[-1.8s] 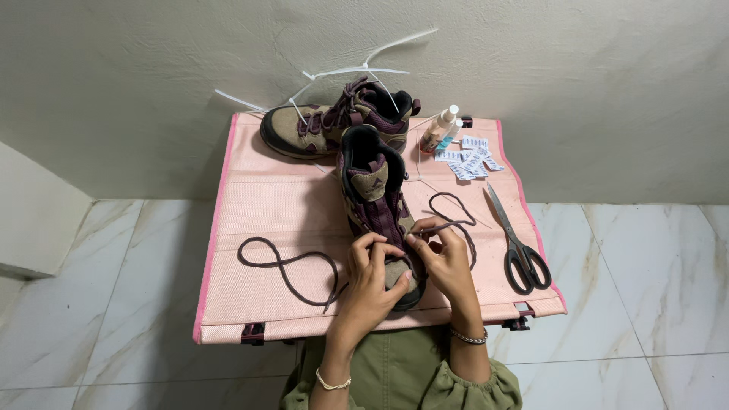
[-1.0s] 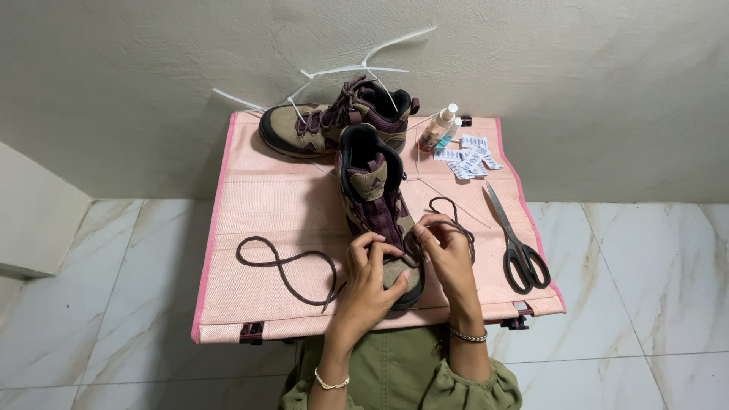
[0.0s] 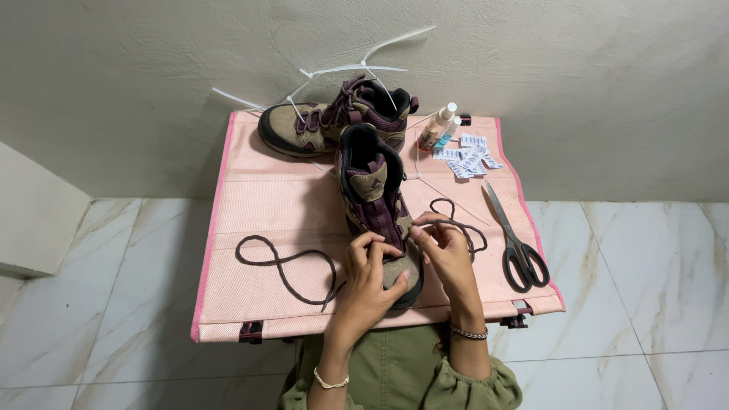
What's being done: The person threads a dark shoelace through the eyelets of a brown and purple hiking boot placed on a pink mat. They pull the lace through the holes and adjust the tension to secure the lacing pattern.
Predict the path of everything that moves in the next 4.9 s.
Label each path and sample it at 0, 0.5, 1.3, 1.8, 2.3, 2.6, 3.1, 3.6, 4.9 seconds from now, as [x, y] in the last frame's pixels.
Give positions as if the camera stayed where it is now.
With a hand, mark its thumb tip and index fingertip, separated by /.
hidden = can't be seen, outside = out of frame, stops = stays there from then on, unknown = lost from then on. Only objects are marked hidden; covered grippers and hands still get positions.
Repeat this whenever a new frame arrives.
dark shoelace: [394, 254] [393, 253] [380, 255] [363, 263] [384, 255] [385, 268] [388, 277] [390, 268] [388, 257]
left hand: [405, 276]/[395, 257] [405, 276]/[394, 257] [349, 262]/[356, 279] [281, 253]/[299, 249] [400, 300]/[403, 301] [343, 265]/[366, 244] [273, 252]/[295, 249] [405, 316]/[406, 331] [382, 267]/[385, 270]
right hand: [414, 229]/[415, 226] [409, 237]/[411, 228] [403, 258]/[399, 252] [375, 268]/[378, 273] [393, 264]/[386, 278] [384, 287]/[391, 308] [428, 305]/[426, 308] [393, 284]/[388, 281] [386, 265]/[385, 261]

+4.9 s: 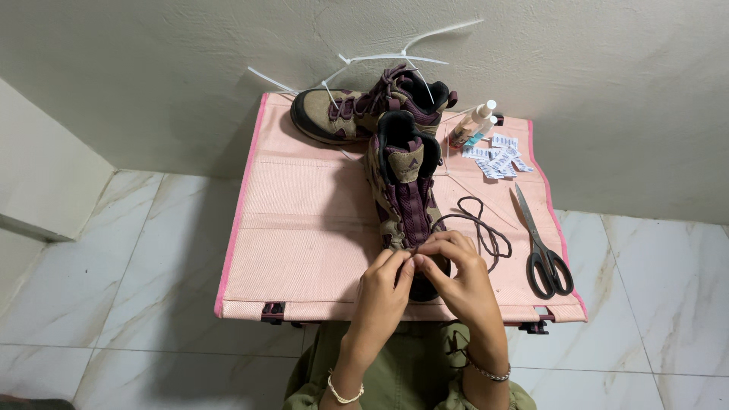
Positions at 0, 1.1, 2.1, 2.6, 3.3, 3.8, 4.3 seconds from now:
dark shoelace: [419, 251] [419, 256] [413, 258] [409, 257] [404, 260] [410, 258] [423, 258]
left hand: [412, 260]/[414, 263] [401, 251]/[406, 249] [394, 247]/[392, 242] [395, 246]/[383, 251] [393, 254]/[379, 256] [385, 243]/[381, 247] [415, 267]/[401, 254]
right hand: [417, 258]/[415, 255] [415, 268]/[418, 270] [414, 265]/[414, 264] [407, 267]/[413, 270] [401, 270]/[405, 271] [393, 266]/[407, 261] [423, 258]/[424, 256]

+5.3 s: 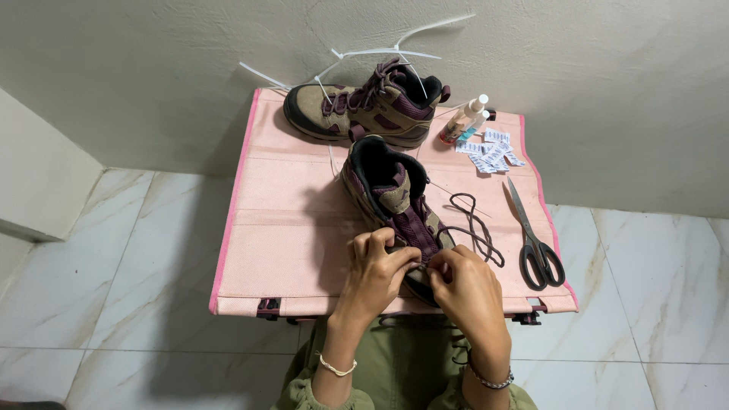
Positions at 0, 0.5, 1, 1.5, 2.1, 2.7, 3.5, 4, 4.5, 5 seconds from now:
brown and purple hiking boot: [400, 214] [400, 212] [399, 208] [398, 215] [398, 214] [398, 218] [391, 236] [394, 226] stops
dark shoelace: [425, 261] [424, 260] [424, 256] [420, 262] [422, 263] [432, 269] [463, 247] [477, 254] [470, 254] [464, 254]
left hand: [413, 263]/[416, 256] [414, 255]/[417, 253] [413, 251]/[416, 250] [415, 261]/[407, 244] [401, 255]/[404, 242] [388, 287]/[426, 246] [443, 300]/[436, 235] [453, 285]/[448, 245] [452, 283]/[446, 249] [453, 285]/[455, 245]
right hand: [435, 275]/[432, 273] [437, 272]/[436, 268] [427, 258]/[429, 258] [422, 272]/[425, 271] [430, 273]/[433, 267] [436, 279]/[439, 278] [471, 250]/[474, 249] [484, 254]/[489, 247] [471, 260]/[468, 259] [461, 257]/[461, 256]

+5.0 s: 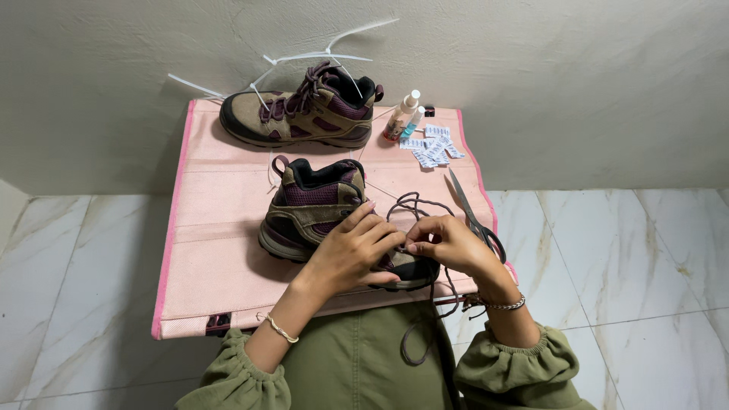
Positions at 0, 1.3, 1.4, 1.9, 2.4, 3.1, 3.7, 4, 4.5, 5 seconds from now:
brown and purple hiking boot: [342, 227] [339, 234] [339, 231] [339, 231] [340, 238] [346, 247] [340, 249] [335, 215] [324, 224] [325, 224]
dark shoelace: [411, 246] [413, 241] [413, 239] [411, 236] [406, 255] [388, 270] [388, 276] [371, 258] [345, 265] [343, 262]
left hand: [401, 277]/[398, 238] [398, 289]/[401, 243] [398, 286]/[401, 239] [401, 288]/[401, 241] [400, 253]/[392, 247] [302, 259]/[311, 266] [371, 276]/[366, 261] [365, 241]/[336, 265] [331, 263]/[311, 262] [238, 243]/[249, 240]
right hand: [408, 250]/[408, 248] [391, 257]/[395, 256] [393, 255]/[397, 255] [391, 240]/[391, 243] [404, 234]/[396, 228] [390, 261]/[379, 232] [377, 253]/[363, 226] [364, 230]/[363, 204] [345, 237]/[354, 210] [351, 238]/[357, 211]

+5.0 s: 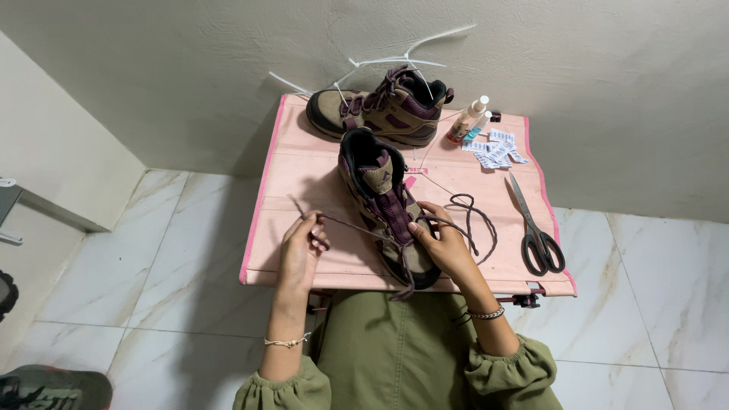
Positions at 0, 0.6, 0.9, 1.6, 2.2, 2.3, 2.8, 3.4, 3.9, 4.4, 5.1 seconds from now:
dark shoelace: [400, 244] [399, 246] [398, 246] [399, 246] [397, 245] [397, 243] [398, 245] [398, 245] [399, 244] [400, 244] [415, 242]
left hand: [314, 215]/[322, 214] [392, 250]/[378, 234] [383, 239]/[377, 241] [398, 250]/[381, 235] [337, 223]/[343, 225] [335, 223]/[339, 225] [377, 233]/[372, 238] [386, 231]/[379, 235] [374, 235]/[365, 235] [359, 226]/[372, 224] [416, 251]/[418, 244]
right hand: [409, 224]/[416, 201] [407, 226]/[415, 201] [409, 224]/[417, 199] [410, 223]/[417, 200] [410, 222]/[418, 199] [410, 222]/[418, 199] [412, 222]/[419, 199] [412, 222]/[420, 200] [423, 226]/[422, 206] [467, 215]/[442, 215] [398, 285]/[410, 297]

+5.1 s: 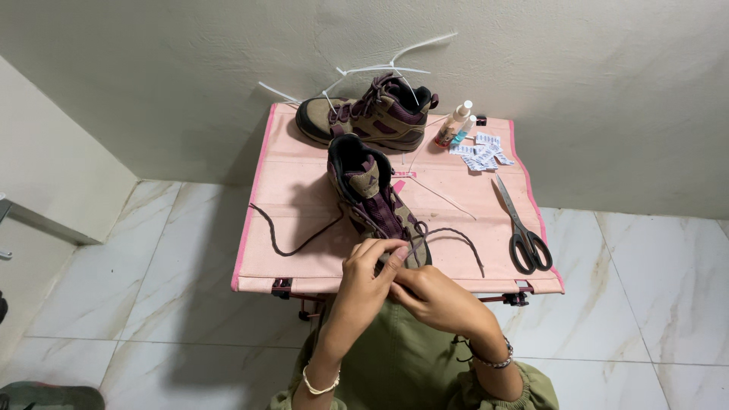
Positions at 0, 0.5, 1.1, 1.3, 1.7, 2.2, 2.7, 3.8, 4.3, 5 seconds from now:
brown and purple hiking boot: [376, 211] [376, 211] [376, 211] [376, 211] [376, 211] [376, 211] [376, 211] [373, 209] [378, 198] [380, 193]
dark shoelace: [403, 244] [397, 249] [408, 245] [411, 249] [402, 247] [394, 246] [386, 244] [380, 243] [386, 227] [392, 215]
left hand: [404, 252]/[406, 245] [392, 258]/[389, 255] [415, 246]/[420, 231] [407, 238]/[419, 242] [435, 274]/[426, 269] [371, 272]/[369, 280] [380, 241]/[390, 242] [366, 222]/[356, 218] [378, 200]/[368, 195] [386, 193]/[378, 186]
right hand: [388, 286]/[400, 298] [424, 250]/[401, 242] [420, 272]/[412, 277] [435, 254]/[418, 265] [442, 226]/[427, 220] [430, 227]/[424, 227] [394, 256]/[391, 251] [395, 249]/[391, 245] [394, 228]/[395, 225] [396, 213]/[400, 209]

